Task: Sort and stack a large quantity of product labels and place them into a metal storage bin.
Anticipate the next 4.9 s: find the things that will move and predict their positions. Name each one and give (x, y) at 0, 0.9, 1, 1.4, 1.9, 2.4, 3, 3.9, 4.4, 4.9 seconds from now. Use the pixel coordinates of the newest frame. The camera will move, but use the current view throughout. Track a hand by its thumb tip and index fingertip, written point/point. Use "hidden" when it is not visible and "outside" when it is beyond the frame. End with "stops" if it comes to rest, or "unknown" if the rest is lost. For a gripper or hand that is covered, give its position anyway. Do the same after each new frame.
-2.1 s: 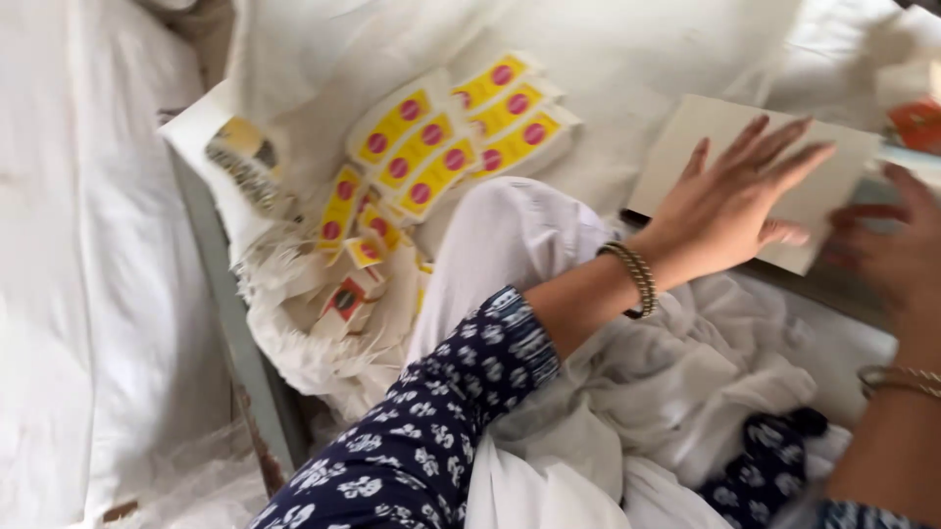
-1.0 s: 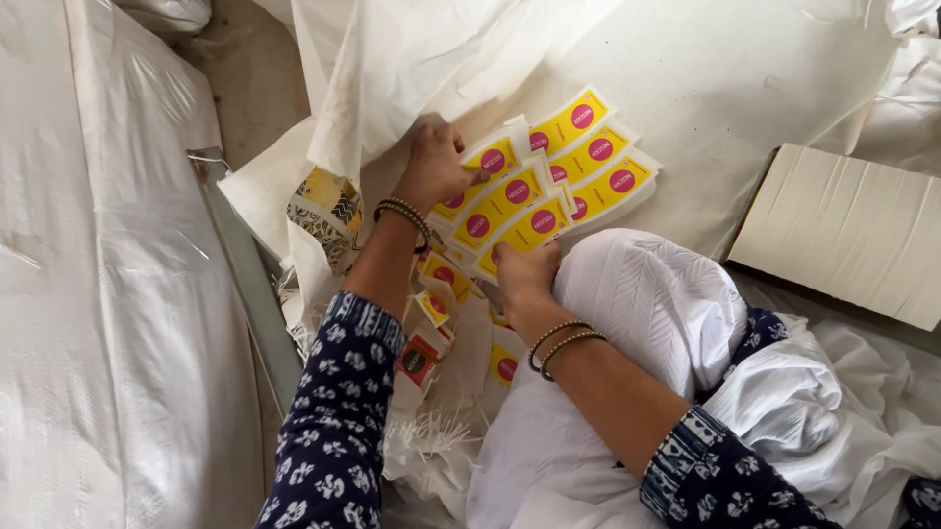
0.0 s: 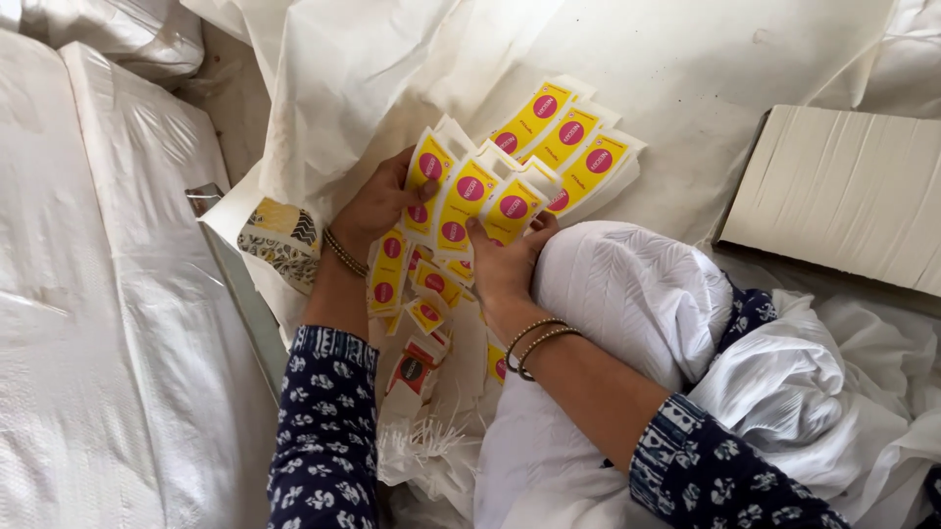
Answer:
bundle of yellow Nescafe labels: (468, 203) (600, 399) (707, 469) outside outside outside (851, 476) outside outside (726, 459)
left hand: (439, 184)/(450, 160) (537, 353)/(495, 292) (629, 425)/(575, 356) outside/(862, 518) (855, 510)/(841, 467) (823, 510)/(798, 479) (799, 471)/(777, 402) outside/(894, 515) outside/(655, 499) (685, 470)/(628, 405)
right hand: (468, 223)/(540, 209) (607, 408)/(620, 362) (678, 463)/(704, 423) outside outside (819, 485)/(840, 470) (876, 456)/(874, 414) outside/(910, 443) (722, 493)/(808, 485) (723, 428)/(716, 415)

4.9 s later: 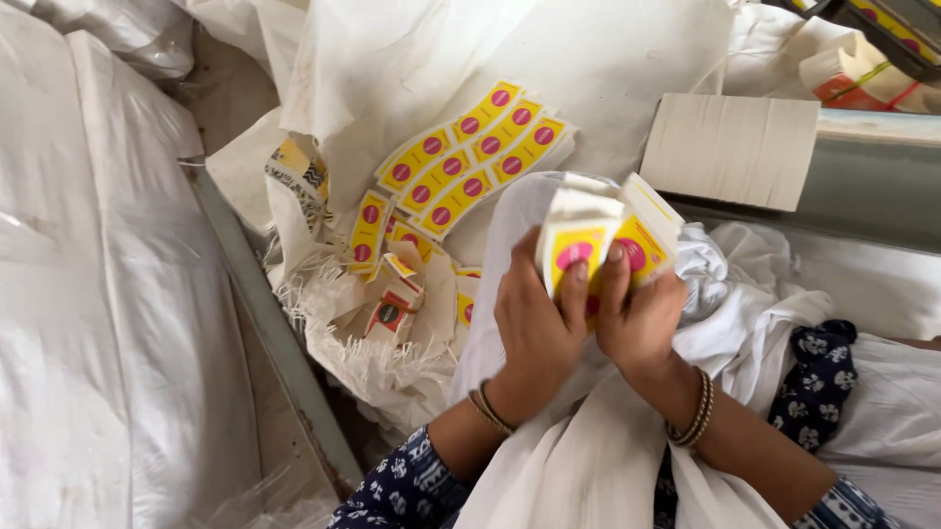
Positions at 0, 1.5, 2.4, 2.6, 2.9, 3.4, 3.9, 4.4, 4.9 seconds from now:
bundle of yellow Nescafe labels: (603, 242) (691, 277) (664, 290) (684, 267) (702, 262) (677, 273) (663, 271) (560, 259) (537, 256)
left hand: (581, 263)/(546, 231) (678, 303)/(646, 246) (647, 266)/(656, 244) (654, 288)/(629, 247) (642, 259)/(636, 227) (679, 275)/(671, 249) (648, 337)/(648, 221) (532, 281)/(544, 233) (479, 263)/(489, 219)
right hand: (607, 249)/(608, 257) (693, 282)/(716, 252) (723, 255)/(696, 245) (718, 257)/(724, 241) (761, 242)/(750, 232) (720, 264)/(690, 244) (692, 289)/(695, 243) (557, 301)/(570, 210) (556, 286)/(556, 215)

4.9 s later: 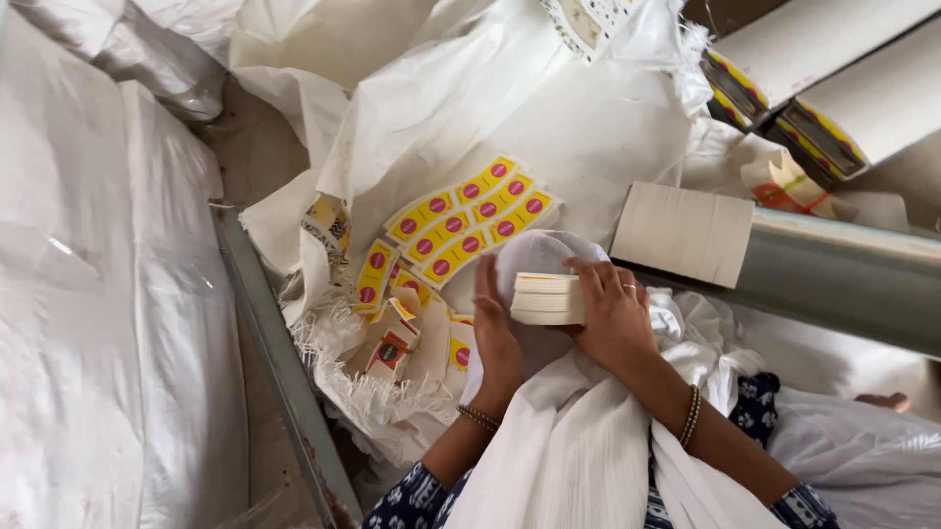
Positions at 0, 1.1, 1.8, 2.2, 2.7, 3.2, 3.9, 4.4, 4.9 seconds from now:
bundle of yellow Nescafe labels: (550, 298) (601, 285) (541, 290) (534, 296) (562, 278) (562, 291) (543, 295) (555, 289) (591, 290)
left hand: (504, 302)/(509, 261) (578, 311)/(579, 229) (532, 307)/(532, 235) (451, 285)/(462, 261) (558, 240)/(551, 239) (538, 253)/(535, 248) (466, 296)/(491, 265) (519, 272)/(502, 243) (578, 265)/(564, 249)
right hand: (564, 327)/(570, 264) (652, 273)/(619, 247) (546, 317)/(577, 257) (546, 331)/(566, 268) (537, 315)/(565, 262) (547, 325)/(573, 266) (547, 324)/(569, 272) (558, 318)/(574, 264) (654, 260)/(615, 231)

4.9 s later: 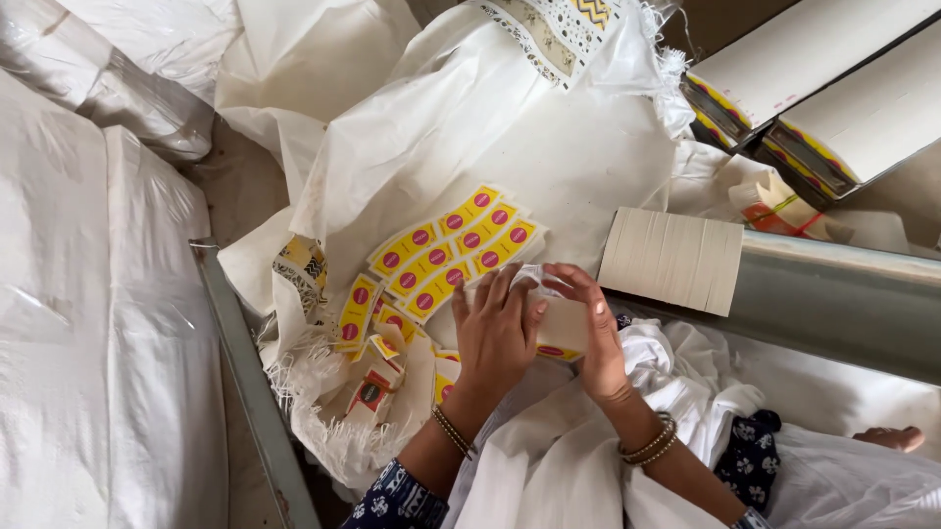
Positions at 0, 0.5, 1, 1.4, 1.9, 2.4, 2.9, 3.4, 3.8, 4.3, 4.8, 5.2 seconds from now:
bundle of yellow Nescafe labels: (556, 326) (534, 322) (519, 326) (511, 320) (514, 323) (524, 314) (801, 262) (823, 264) (806, 261) (796, 270) (783, 262) (783, 262)
left hand: (542, 301)/(529, 284) (537, 316)/(518, 295) (501, 344)/(508, 294) (486, 322)/(471, 262) (439, 319)/(458, 283) (511, 338)/(507, 282) (730, 228)/(735, 171) (734, 250)/(744, 223) (784, 319)/(788, 248) (783, 312)/(779, 243) (778, 314)/(787, 247) (779, 313)/(810, 262)
right hand: (615, 297)/(579, 265) (524, 350)/(549, 277) (526, 352)/(554, 297) (512, 349)/(542, 296) (510, 346)/(542, 299) (523, 345)/(551, 290) (778, 276)/(817, 266) (793, 266)/(833, 281) (804, 257)/(825, 260) (786, 267)/(813, 255) (777, 259)/(793, 250) (804, 257)/(793, 245)

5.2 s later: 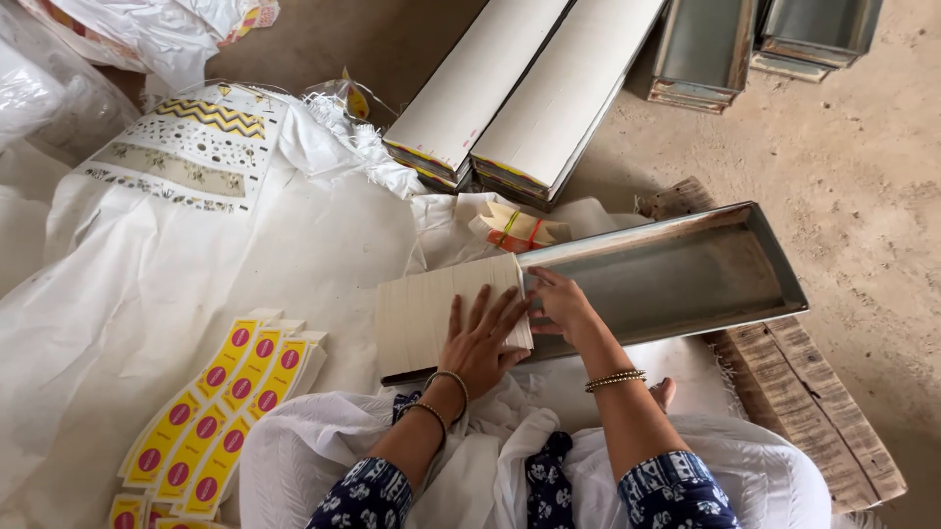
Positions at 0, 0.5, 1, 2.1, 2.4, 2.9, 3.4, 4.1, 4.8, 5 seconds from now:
stack of yellow Nescafe label strips: (228, 357) (228, 357) (228, 357) (228, 357) (228, 357) (228, 357) (228, 357) (228, 357) (247, 363) (250, 359)
left hand: (528, 353)/(526, 298) (534, 357)/(530, 320) (530, 357)/(525, 312) (490, 307)/(476, 269) (471, 303)/(454, 269) (464, 310)/(450, 278) (275, 364)/(256, 353) (233, 422)/(201, 413) (209, 428)/(182, 411) (209, 430)/(178, 409)
right hand: (533, 281)/(524, 270) (522, 288)/(516, 272) (520, 291)/(520, 270) (514, 291)/(520, 265) (514, 300)/(520, 272) (523, 305)/(525, 280) (535, 268)/(542, 242) (306, 348)/(316, 351) (234, 343)/(263, 355) (240, 365)/(270, 355)

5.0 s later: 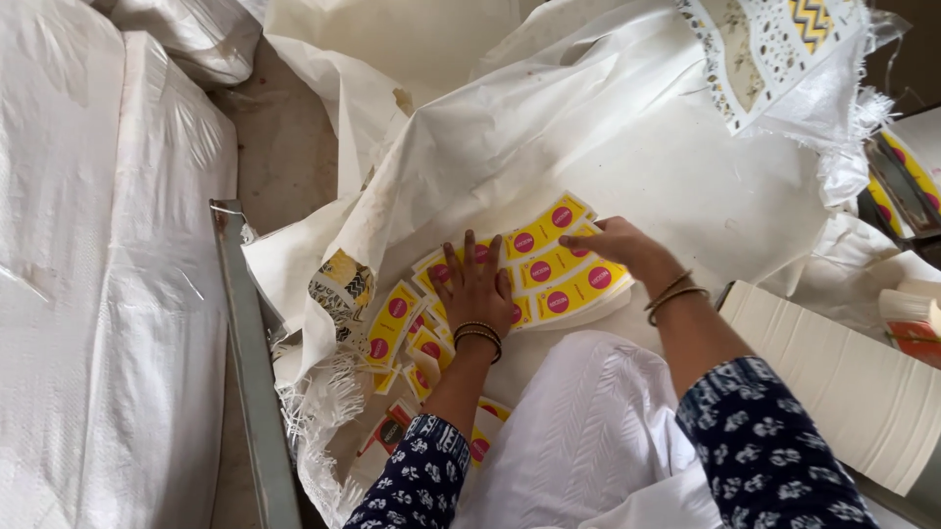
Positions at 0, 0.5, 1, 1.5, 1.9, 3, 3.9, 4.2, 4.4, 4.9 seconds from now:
left hand: (504, 274)/(495, 236) (500, 270)/(491, 234) (500, 273)/(480, 233) (498, 272)/(489, 234) (555, 228)/(549, 197) (548, 225)/(546, 217) (518, 238)/(528, 224) (491, 243)/(477, 212) (495, 263)/(479, 227) (496, 261)/(485, 224)
right hand: (563, 241)/(574, 245) (538, 230)/(565, 227) (540, 238)/(553, 233) (567, 246)/(578, 242) (560, 249)/(570, 237) (578, 250)/(590, 262) (523, 239)/(528, 240) (519, 226)/(530, 242) (535, 222)/(536, 225) (541, 216)/(556, 204)

